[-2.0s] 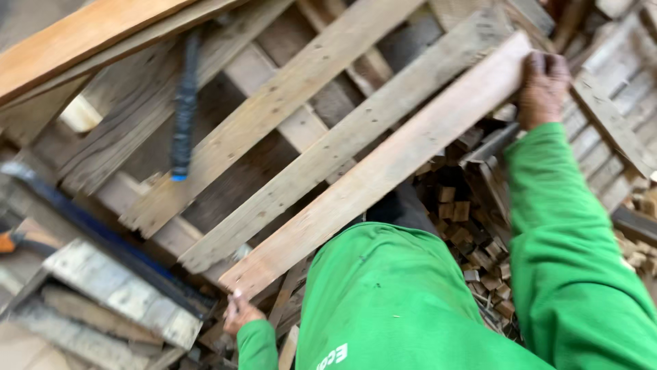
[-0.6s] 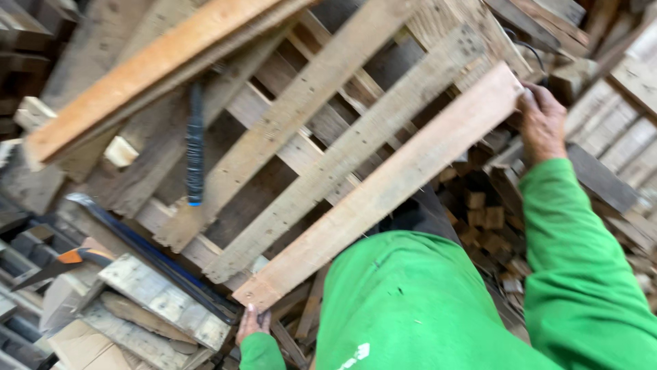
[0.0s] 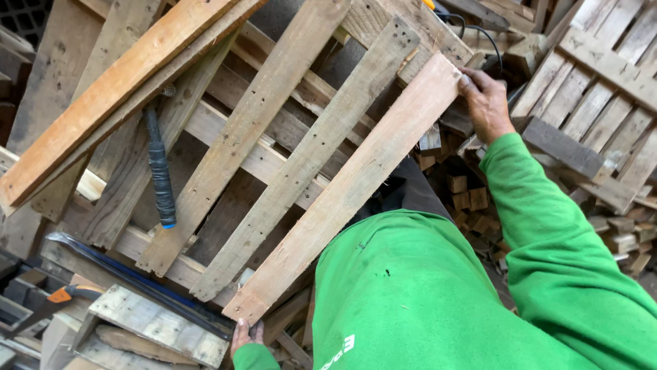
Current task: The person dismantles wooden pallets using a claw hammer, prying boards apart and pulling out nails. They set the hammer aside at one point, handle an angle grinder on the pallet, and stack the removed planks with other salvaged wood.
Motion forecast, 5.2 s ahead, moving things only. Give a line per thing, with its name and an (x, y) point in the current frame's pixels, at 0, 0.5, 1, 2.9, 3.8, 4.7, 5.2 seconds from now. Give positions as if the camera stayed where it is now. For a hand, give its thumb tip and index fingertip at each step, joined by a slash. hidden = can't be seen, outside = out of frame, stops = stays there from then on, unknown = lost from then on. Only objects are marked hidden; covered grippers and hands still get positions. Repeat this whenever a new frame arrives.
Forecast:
pale pinkish wooden plank: (347, 191) (342, 185) (356, 178) stops
handful of dark nails: hidden hidden hidden hidden (137, 323) (124, 329) (147, 320)
left hand: (238, 318)/(241, 314) (238, 299)/(238, 295) (224, 301)/(216, 305) (89, 358)/(89, 359) (124, 346)/(116, 344) (121, 350)/(105, 341) (132, 333)/(127, 329)
right hand: (460, 78)/(455, 71) (472, 63)/(466, 57) unknown

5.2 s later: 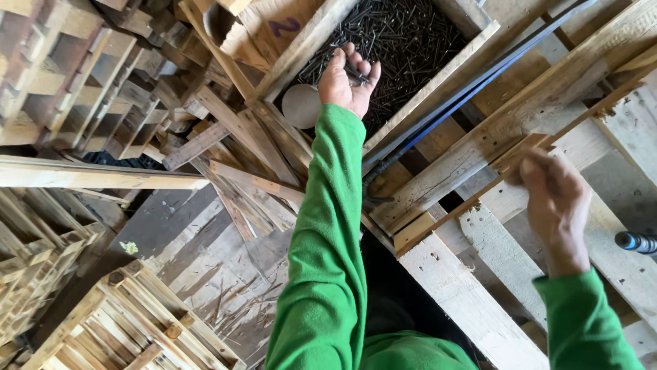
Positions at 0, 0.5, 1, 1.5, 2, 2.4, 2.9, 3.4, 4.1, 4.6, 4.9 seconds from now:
claw hammer with dark wrapped handle: (642, 243) (642, 243) (632, 239) (519, 349) outside outside outside outside outside outside outside
handful of dark nails: (355, 74) (453, 195) (548, 284) (523, 281) (540, 319) outside hidden hidden outside outside outside
left hand: (337, 43)/(350, 42) (447, 169)/(453, 178) (552, 288)/(550, 282) (535, 281)/(533, 275) (560, 327)/(552, 323) outside outside outside outside outside outside
right hand: (528, 163)/(520, 156) (545, 290)/(552, 272) outside outside outside outside outside outside outside outside outside

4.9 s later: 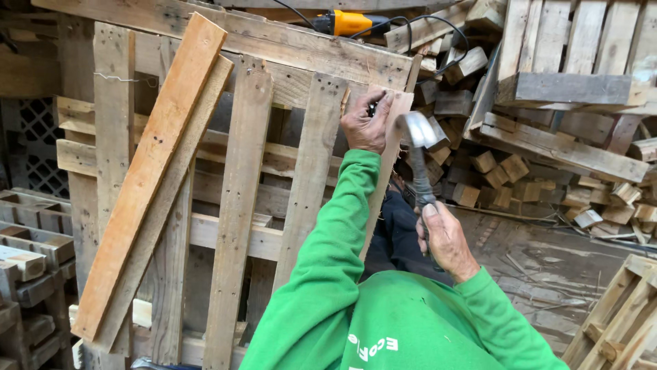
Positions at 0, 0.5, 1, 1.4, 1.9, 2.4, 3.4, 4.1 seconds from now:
claw hammer with dark wrapped handle: (422, 183) (465, 172) (552, 191) outside outside (625, 174) (436, 158) (379, 183)
handful of dark nails: (371, 109) (366, 105) (362, 101) (355, 97) (349, 99) (341, 95) (347, 119) (311, 259)
left hand: (389, 97)/(381, 89) (401, 103)/(397, 95) (370, 95)/(368, 84) (359, 84)/(358, 77) (353, 88)/(343, 75) (349, 79)/(352, 84) (344, 97)/(351, 101) (314, 248)/(310, 245)
right hand: (425, 213)/(419, 216) (444, 205)/(436, 202) (464, 195)/(457, 187) (620, 217)/(561, 174) (629, 184)/(579, 171) (527, 164)/(512, 148) (434, 181)/(436, 189) (412, 209)/(416, 201)

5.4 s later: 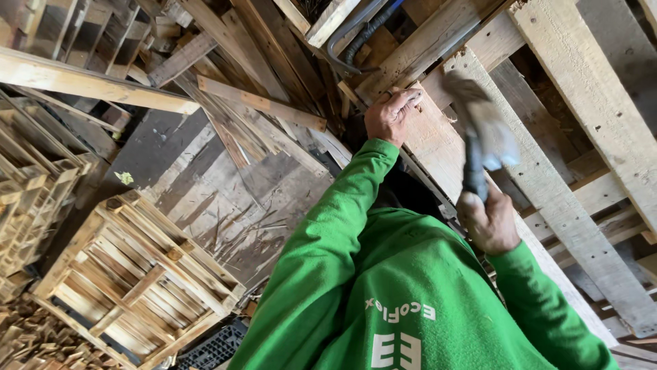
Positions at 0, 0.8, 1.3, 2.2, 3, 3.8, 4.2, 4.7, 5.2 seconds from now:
claw hammer with dark wrapped handle: (474, 164) (510, 151) (500, 145) (474, 136) outside (463, 136) (473, 157) (472, 162) (484, 156)
handful of dark nails: hidden hidden hidden hidden hidden (372, 126) (383, 121) (393, 113) (403, 105)
left hand: (414, 100)/(415, 90) (410, 115)/(400, 117) (407, 121)/(401, 118) (406, 112)/(401, 116) (406, 114)/(400, 114) (372, 118)/(382, 116) (392, 115)/(394, 108) (415, 101)/(404, 100) (418, 101)/(413, 96)
right hand: (465, 192)/(462, 196) (513, 179)/(491, 204) (503, 180)/(492, 203) (485, 166)/(482, 189) outside/(650, 161) (475, 164)/(476, 182) (477, 177)/(478, 194) (475, 185)/(475, 199) (489, 188)/(484, 199)

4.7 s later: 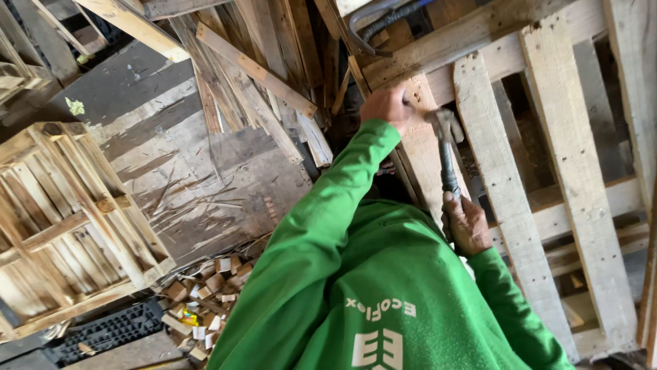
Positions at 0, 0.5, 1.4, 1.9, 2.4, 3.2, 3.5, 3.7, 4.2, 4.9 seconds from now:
claw hammer with dark wrapped handle: (449, 175) (463, 169) (489, 137) (562, 113) (567, 111) (452, 158) (465, 168) (454, 163) (454, 142) (651, 130)
handful of dark nails: (391, 111) (402, 106) hidden hidden hidden (368, 114) (378, 104) (385, 98) hidden hidden
left hand: (413, 107)/(403, 104) (417, 106)/(413, 101) (359, 98)/(354, 109) (363, 106)/(354, 107) (363, 109)/(362, 105) (362, 93)/(365, 97) (393, 88)/(392, 87) (399, 88)/(393, 81) (403, 93)/(400, 84) (371, 110)/(379, 119)
right hand: (447, 196)/(443, 211) (461, 198)/(452, 209) (496, 175)/(487, 178) (559, 167)/(526, 178) (543, 174)/(525, 170) (455, 187)/(455, 199) (454, 197)/(456, 199) (452, 190)/(453, 199) (454, 167)/(456, 179) (632, 146)/(573, 131)

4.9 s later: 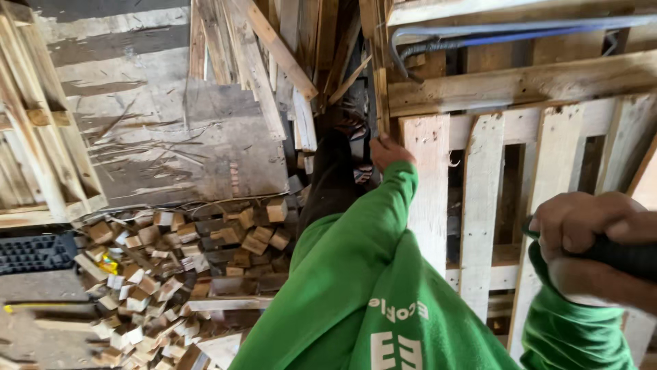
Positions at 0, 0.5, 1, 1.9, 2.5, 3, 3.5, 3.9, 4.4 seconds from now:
claw hammer with dark wrapped handle: (626, 255) (643, 252) (602, 243) (372, 343) (341, 293) (336, 278) (334, 268) (325, 287) (314, 309)
handful of dark nails: hidden hidden hidden (396, 177) (415, 267) (411, 259) (396, 263) stops
left hand: (381, 128)/(383, 137) (382, 126)/(381, 129) (381, 125)/(378, 128) (415, 165)/(411, 168) (425, 279)/(416, 274) (417, 269)/(409, 264) (384, 270)/(391, 276) (382, 281)/(387, 292) (399, 275)/(398, 270)
right hand: (607, 262)/(564, 229) (592, 246)/(565, 218) (513, 231)/(494, 211) (353, 338)/(337, 334) (331, 289)/(317, 273) (330, 270)/(320, 254) (327, 259)/(322, 247) (324, 279)/(313, 263) (318, 289)/(315, 274)

